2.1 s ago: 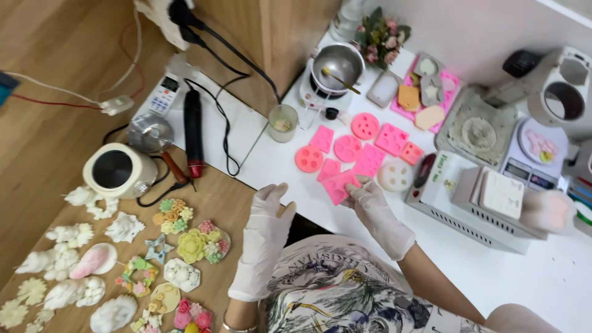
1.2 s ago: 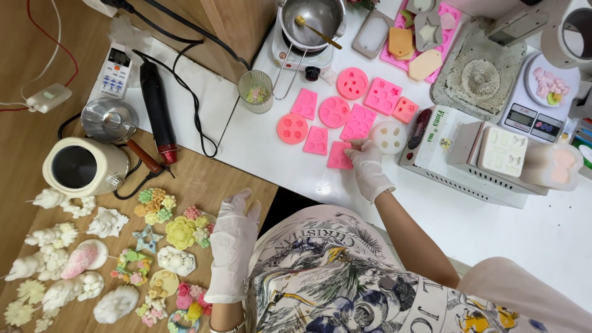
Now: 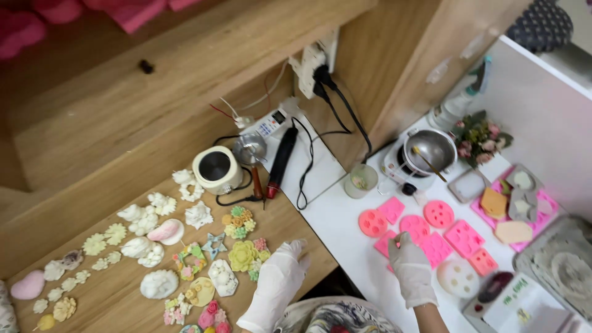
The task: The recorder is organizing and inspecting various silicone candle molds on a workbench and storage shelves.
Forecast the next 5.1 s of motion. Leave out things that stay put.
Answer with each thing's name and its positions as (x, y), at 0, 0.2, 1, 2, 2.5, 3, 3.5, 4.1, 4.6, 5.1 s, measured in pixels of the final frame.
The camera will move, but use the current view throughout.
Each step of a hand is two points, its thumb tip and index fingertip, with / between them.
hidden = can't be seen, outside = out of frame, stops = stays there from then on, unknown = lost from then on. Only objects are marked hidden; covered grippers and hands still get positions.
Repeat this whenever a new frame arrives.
square pink mold with flower cavities: hidden outside outside outside outside (360, 69) (440, 278) (417, 305) (420, 302) (419, 297)
left hand: (306, 255)/(303, 242) (290, 244)/(289, 232) outside outside outside (340, 120)/(372, 15) (396, 296)/(398, 244) (399, 298)/(408, 278) (398, 311)/(395, 306) (394, 308)/(397, 307)
right hand: (391, 240)/(402, 238) (362, 225)/(369, 226) outside outside outside (391, 67)/(363, 42) (458, 282)/(449, 264) (423, 307)/(420, 303) (420, 304)/(423, 298) (417, 302)/(425, 309)

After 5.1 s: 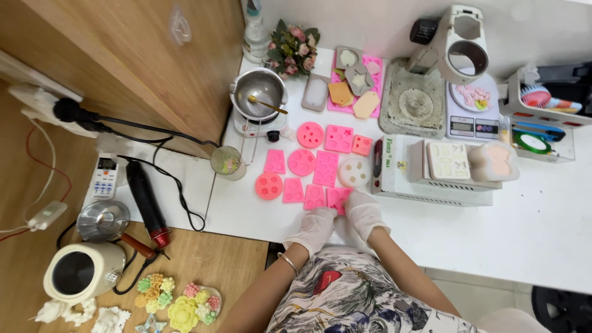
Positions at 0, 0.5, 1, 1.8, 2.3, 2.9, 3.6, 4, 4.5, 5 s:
square pink mold with flower cavities: (339, 199) (349, 219) stops
flat pink rectangular mold: outside outside outside outside outside outside (303, 236) (371, 230) (372, 226) (368, 223)
left hand: (333, 221)/(335, 218) (290, 238)/(290, 229) outside outside outside outside (304, 249)/(297, 217) (299, 265)/(323, 247) (311, 268)/(333, 255) (312, 269)/(329, 255)
right hand: (345, 201)/(354, 200) (293, 222)/(288, 211) (108, 280)/(91, 269) outside outside outside (316, 210)/(302, 205) (382, 224)/(368, 217) (384, 227)/(377, 219) (378, 221)/(377, 216)

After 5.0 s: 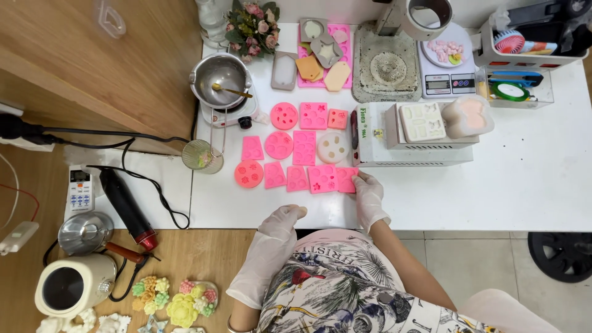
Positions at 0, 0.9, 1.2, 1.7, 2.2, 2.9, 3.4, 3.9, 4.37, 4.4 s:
flat pink rectangular mold: (347, 179) (350, 216) stops
flat pink trapezoid mold: outside outside outside outside outside outside outside (253, 261) (320, 222) (315, 219)
left hand: (287, 230)/(302, 213) (204, 315)/(204, 296) outside outside outside outside unknown
right hand: (355, 176)/(355, 171) (233, 202)/(230, 200) (132, 275)/(125, 280) outside outside outside outside (252, 256)/(228, 250) (325, 217)/(323, 212) (319, 216)/(319, 211)

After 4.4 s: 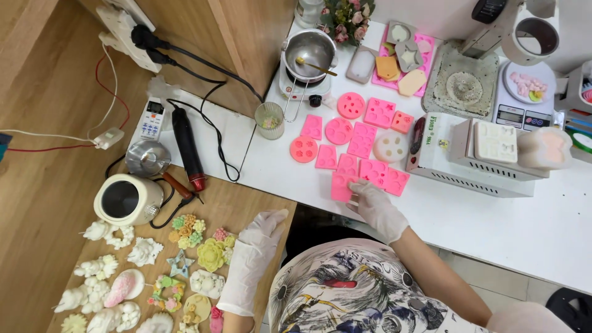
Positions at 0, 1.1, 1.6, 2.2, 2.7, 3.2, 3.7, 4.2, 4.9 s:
flat pink trapezoid mold: (343, 187) (299, 172) (303, 179) stops
left hand: (279, 229)/(284, 213) (250, 257)/(249, 244) (194, 299)/(186, 280) outside outside outside outside outside outside
right hand: (350, 182)/(350, 178) (296, 178)/(302, 166) (293, 192)/(300, 187) (8, 290)/outside outside outside outside outside outside

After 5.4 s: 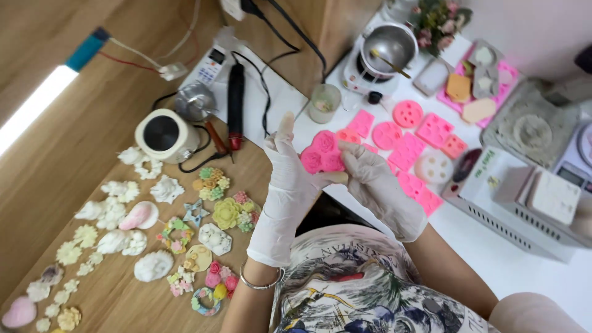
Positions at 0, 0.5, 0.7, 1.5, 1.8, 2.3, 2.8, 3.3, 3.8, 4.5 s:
flat pink trapezoid mold: (324, 166) (324, 166) (331, 166) (331, 171) (332, 174) (332, 174) (332, 174) hidden hidden hidden
pink three-lobed rose mold: (323, 154) (375, 189) (359, 177) (355, 175) (351, 176) (349, 196) (349, 196) hidden hidden hidden
left hand: (339, 169)/(288, 119) (340, 191)/(328, 164) (338, 186)/(328, 149) (337, 187)/(322, 154) (327, 190)/(309, 163) (292, 217)/(274, 196) outside outside outside outside
right hand: (354, 154)/(337, 146) (381, 194)/(374, 188) (363, 184)/(359, 179) (352, 184)/(358, 186) (358, 187)/(357, 187) (351, 188)/(349, 185) (186, 189)/(187, 178) outside outside outside

